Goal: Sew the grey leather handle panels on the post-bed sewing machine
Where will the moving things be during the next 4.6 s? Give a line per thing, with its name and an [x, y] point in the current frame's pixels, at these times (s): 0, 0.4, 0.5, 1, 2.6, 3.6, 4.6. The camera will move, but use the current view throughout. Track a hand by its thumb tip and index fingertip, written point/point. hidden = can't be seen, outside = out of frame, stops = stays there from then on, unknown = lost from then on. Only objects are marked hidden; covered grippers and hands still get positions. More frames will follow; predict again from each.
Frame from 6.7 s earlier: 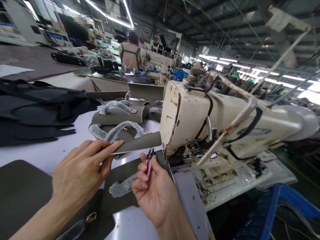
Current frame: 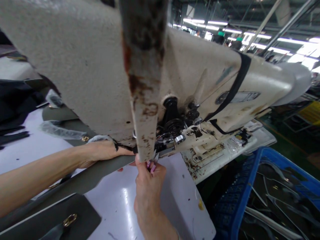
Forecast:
pink thread snips: [153, 164] [155, 164] [155, 164] [164, 159] [167, 165] [175, 168] [170, 159]
grey leather handle panel: [82, 176] [97, 193] [102, 194] [139, 199] [144, 205] [149, 201] [146, 186]
right hand: [142, 153]/[131, 164] [140, 156]/[136, 169] [141, 156]/[139, 170] [144, 159]/[143, 169] [143, 173]/[144, 177] [155, 175]/[156, 180] [150, 158]/[151, 163]

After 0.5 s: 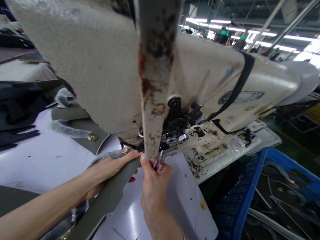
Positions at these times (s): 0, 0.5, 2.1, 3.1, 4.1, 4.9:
pink thread snips: [158, 163] [167, 159] [170, 164] [178, 167] [173, 159] [172, 156]
grey leather handle panel: [107, 191] [142, 196] [148, 203] [152, 199] [149, 184] [144, 180]
left hand: [135, 152]/[136, 165] [146, 154]/[146, 161] unknown
right hand: [144, 155]/[142, 168] [147, 158]/[146, 167] [147, 171]/[148, 175] [158, 174]/[159, 178] [154, 157]/[154, 162] [153, 152]/[154, 157]

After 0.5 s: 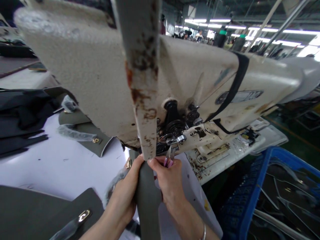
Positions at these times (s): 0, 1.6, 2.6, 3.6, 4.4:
pink thread snips: [169, 159] [171, 165] [179, 167] [174, 159] [173, 156]
grey leather handle panel: [145, 197] [150, 203] [155, 199] [151, 185] [147, 181]
right hand: [149, 159]/[148, 168] [149, 172]/[150, 176] [160, 174]/[161, 179] [155, 158]/[156, 163] [154, 153]/[155, 158]

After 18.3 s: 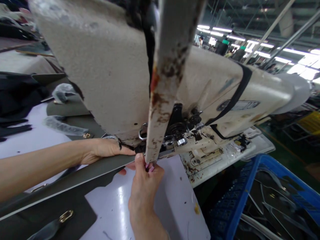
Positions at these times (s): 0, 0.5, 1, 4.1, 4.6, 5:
pink thread snips: [150, 167] [155, 166] [164, 160] hidden outside [165, 208]
grey leather handle panel: [75, 172] [113, 196] [144, 199] [33, 207] stops
grey leather handle panel: [53, 223] [53, 223] [53, 223] outside outside [105, 215]
right hand: [141, 151]/[129, 163] [143, 156]/[137, 168] [146, 158]/[150, 167] unknown

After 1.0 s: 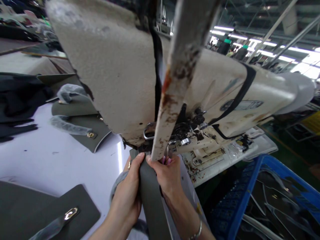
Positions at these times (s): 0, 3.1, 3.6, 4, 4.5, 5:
pink thread snips: [166, 159] hidden outside [167, 206] [156, 188] [157, 173]
grey leather handle panel: [147, 197] [43, 203] [43, 203] [43, 203] hidden hidden
grey leather handle panel: [58, 221] outside outside [110, 213] [105, 181] [109, 146]
left hand: [144, 156]/[145, 152] [35, 216]/[27, 217] unknown

